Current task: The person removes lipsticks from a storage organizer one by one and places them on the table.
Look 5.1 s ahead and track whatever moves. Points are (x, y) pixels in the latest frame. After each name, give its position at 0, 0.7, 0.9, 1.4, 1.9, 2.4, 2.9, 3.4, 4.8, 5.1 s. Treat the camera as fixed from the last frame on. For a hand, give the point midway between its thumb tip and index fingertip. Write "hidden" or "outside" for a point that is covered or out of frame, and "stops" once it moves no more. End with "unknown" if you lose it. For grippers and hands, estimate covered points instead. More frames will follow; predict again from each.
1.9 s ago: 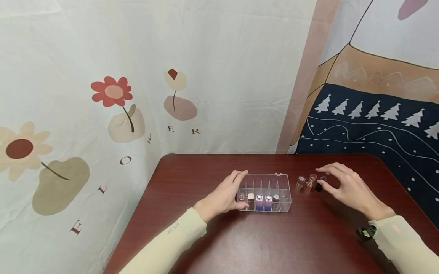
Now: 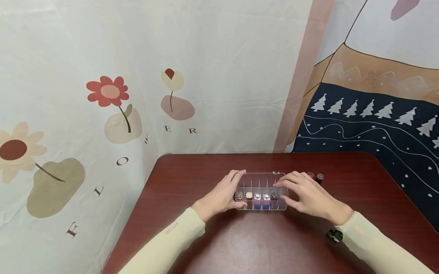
clear lipstick with silver top: (274, 199) (274, 199) (274, 199) (274, 200) (274, 200) (275, 198) (278, 194) (284, 189) (316, 175) (323, 173)
right hand: (274, 193) (270, 197) (269, 197) (268, 197) (268, 198) (270, 196) (275, 192) (281, 184) (315, 171) (322, 169)

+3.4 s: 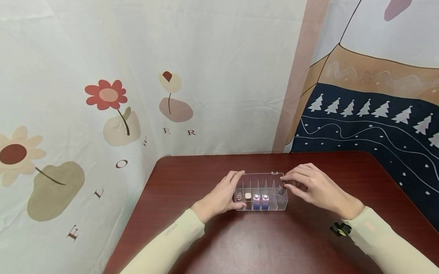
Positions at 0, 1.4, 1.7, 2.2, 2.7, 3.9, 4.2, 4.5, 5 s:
clear lipstick with silver top: (282, 189) (313, 174) (321, 172) (328, 170) (330, 172) (325, 182) stops
right hand: (279, 184) (312, 171) (319, 169) (325, 164) (330, 169) (323, 177) stops

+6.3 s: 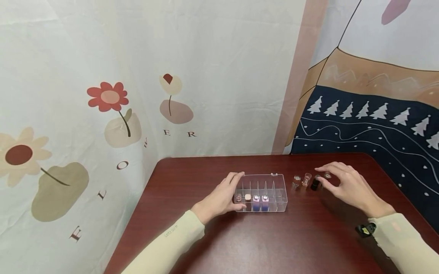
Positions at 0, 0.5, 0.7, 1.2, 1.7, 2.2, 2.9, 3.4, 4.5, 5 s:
right hand: (313, 177) (307, 178) (304, 180) (294, 184) (285, 189) (276, 195) (264, 200) (259, 200) stops

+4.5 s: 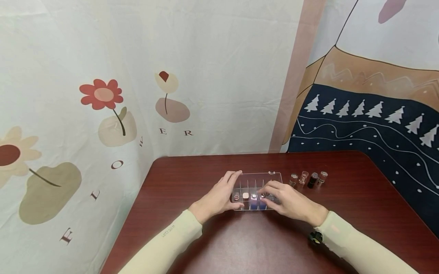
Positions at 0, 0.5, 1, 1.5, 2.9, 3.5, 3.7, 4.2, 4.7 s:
pink and blue gradient lipstick: (263, 202) (263, 202) (263, 201) (264, 199) (284, 182) (294, 179) (296, 181) (299, 186) (298, 191)
right hand: (255, 199) (256, 199) (257, 199) (259, 196) (280, 180) (291, 176) (291, 176) (294, 182) (294, 185)

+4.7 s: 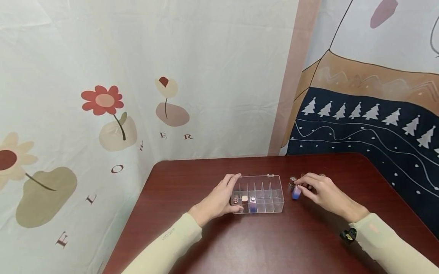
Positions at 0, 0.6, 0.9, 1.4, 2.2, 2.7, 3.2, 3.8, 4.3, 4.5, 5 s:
right hand: (292, 187) (290, 190) (290, 190) (290, 190) (282, 188) (273, 192) (261, 196) (249, 200) stops

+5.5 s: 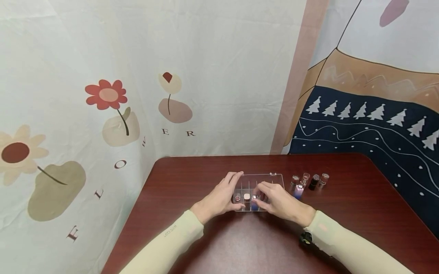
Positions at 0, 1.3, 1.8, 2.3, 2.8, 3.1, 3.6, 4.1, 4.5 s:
pink and blue gradient lipstick: (254, 202) (262, 195) (271, 189) (283, 183) (293, 178) (299, 176) (307, 175) (309, 180) (309, 183)
right hand: (248, 200) (259, 194) (266, 188) (279, 180) (290, 174) (297, 172) (304, 171) (305, 177) (305, 181)

